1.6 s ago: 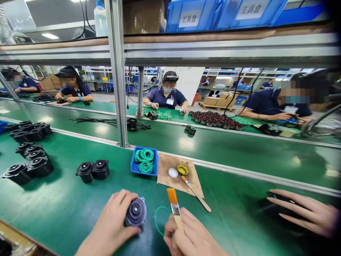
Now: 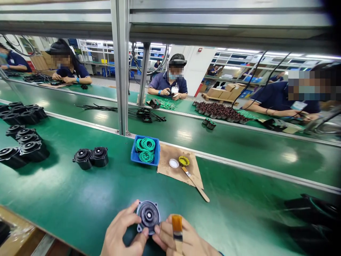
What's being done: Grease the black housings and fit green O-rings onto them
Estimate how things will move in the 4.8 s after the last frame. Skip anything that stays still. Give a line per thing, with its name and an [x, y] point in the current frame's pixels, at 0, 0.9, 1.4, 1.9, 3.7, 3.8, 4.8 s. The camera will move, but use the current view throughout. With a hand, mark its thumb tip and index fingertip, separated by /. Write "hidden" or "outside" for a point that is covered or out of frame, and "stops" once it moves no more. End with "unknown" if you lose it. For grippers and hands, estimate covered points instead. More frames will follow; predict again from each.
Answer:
wooden brush with orange bristles: [178, 236] [181, 217] [181, 206] [181, 209] [182, 218] [184, 218] [174, 227]
black round housing: [148, 216] [147, 220] [147, 222] [150, 231] [135, 221] [134, 221] [138, 246]
green O-ring: [148, 215] [148, 220] [148, 221] [151, 231] [136, 220] [135, 221] [138, 246]
left hand: [136, 224]/[139, 223] [148, 237]/[142, 208] [149, 239]/[142, 207] [153, 240]/[145, 212] [141, 239]/[128, 210] [140, 240]/[127, 210] outside/[128, 227]
right hand: [165, 246]/[158, 250] [179, 202]/[176, 223] [173, 196]/[172, 213] [174, 204]/[171, 228] [180, 225]/[168, 232] [180, 225]/[168, 232] [150, 248]/[160, 241]

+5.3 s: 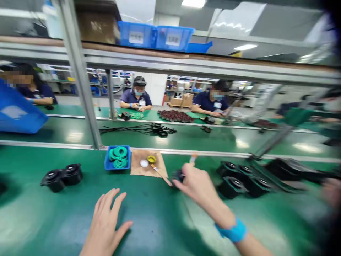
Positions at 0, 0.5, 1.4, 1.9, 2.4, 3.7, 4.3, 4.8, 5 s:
wooden brush with orange bristles: [191, 165] [179, 156] [124, 154] [124, 152] [130, 182] [133, 212] [141, 179] [134, 191] [136, 189]
black round housing: [72, 174] [73, 176] [117, 212] [119, 213] [119, 212] [118, 212] [119, 218] stops
green O-ring: hidden hidden hidden hidden [116, 207] [118, 210] [118, 216] stops
left hand: [125, 214]/[125, 194] [76, 179]/[78, 164] [117, 223]/[108, 198] [116, 226]/[108, 203] [117, 225]/[109, 202] [110, 223]/[111, 207] [123, 224]/[112, 208] stops
right hand: [176, 179]/[183, 181] [160, 161]/[163, 161] [120, 163]/[122, 160] [121, 158]/[121, 159] [122, 193]/[127, 190] [128, 218]/[118, 226] [139, 172]/[137, 187] [128, 183]/[134, 206] [130, 183]/[135, 209]

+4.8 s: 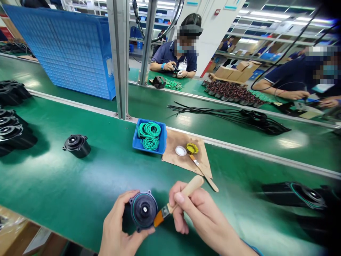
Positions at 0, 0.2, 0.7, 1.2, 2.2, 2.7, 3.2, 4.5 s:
wooden brush with orange bristles: [178, 201] [181, 197] [189, 207] [197, 210] [194, 228] [193, 239] [161, 246] [224, 155]
black round housing: [143, 210] [143, 212] [147, 222] [147, 217] [144, 212] [145, 215] [143, 214] [209, 165]
green O-ring: [144, 210] [144, 211] [148, 222] [152, 224] [153, 215] [153, 218] [148, 214] hidden
left hand: [151, 222]/[136, 195] [150, 223]/[136, 196] [153, 234]/[143, 203] [138, 219]/[144, 209] [134, 219]/[144, 206] [136, 217]/[146, 205] [147, 221]/[139, 198] unknown
right hand: [172, 189]/[173, 216] [174, 188]/[175, 222] [184, 209]/[177, 225] [185, 205]/[178, 217] unknown

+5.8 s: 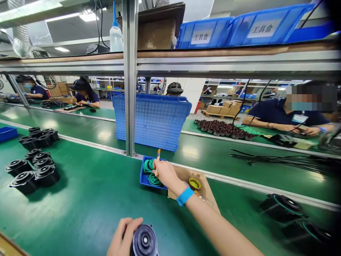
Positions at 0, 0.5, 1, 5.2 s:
wooden brush with orange bristles: [158, 159] [162, 165] [164, 209] [212, 211]
black round housing: [144, 242] [145, 242] [147, 242] [149, 251]
green O-ring: hidden [156, 172] [148, 241] [148, 250]
right hand: [150, 169]/[153, 166] [156, 170]/[157, 173] [152, 223]/[157, 223] [203, 195]/[201, 196]

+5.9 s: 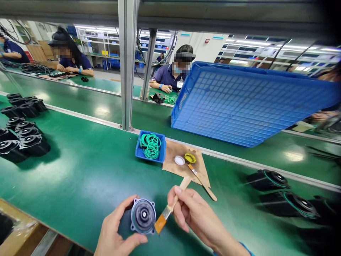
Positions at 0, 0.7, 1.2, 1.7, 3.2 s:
wooden brush with orange bristles: [173, 205] [179, 200] [193, 209] [193, 216] [178, 252]
black round housing: [143, 215] [145, 223] [148, 228] stops
green O-ring: [143, 215] [145, 224] [152, 234] [155, 235] [152, 227]
left hand: [143, 233]/[136, 198] [145, 241]/[139, 202] [150, 240]/[141, 220] [143, 235]/[144, 223] [160, 251]/[140, 214]
right hand: [173, 184]/[168, 206] [175, 190]/[169, 213] [185, 200]/[182, 236] [184, 208]/[179, 239] outside

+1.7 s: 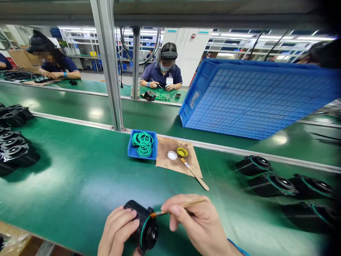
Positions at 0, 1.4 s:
wooden brush with orange bristles: [178, 208] [165, 244]
green O-ring: [148, 231] [146, 224]
left hand: [137, 233]/[138, 221] [154, 246]/[134, 213]
right hand: [169, 202]/[168, 232] outside

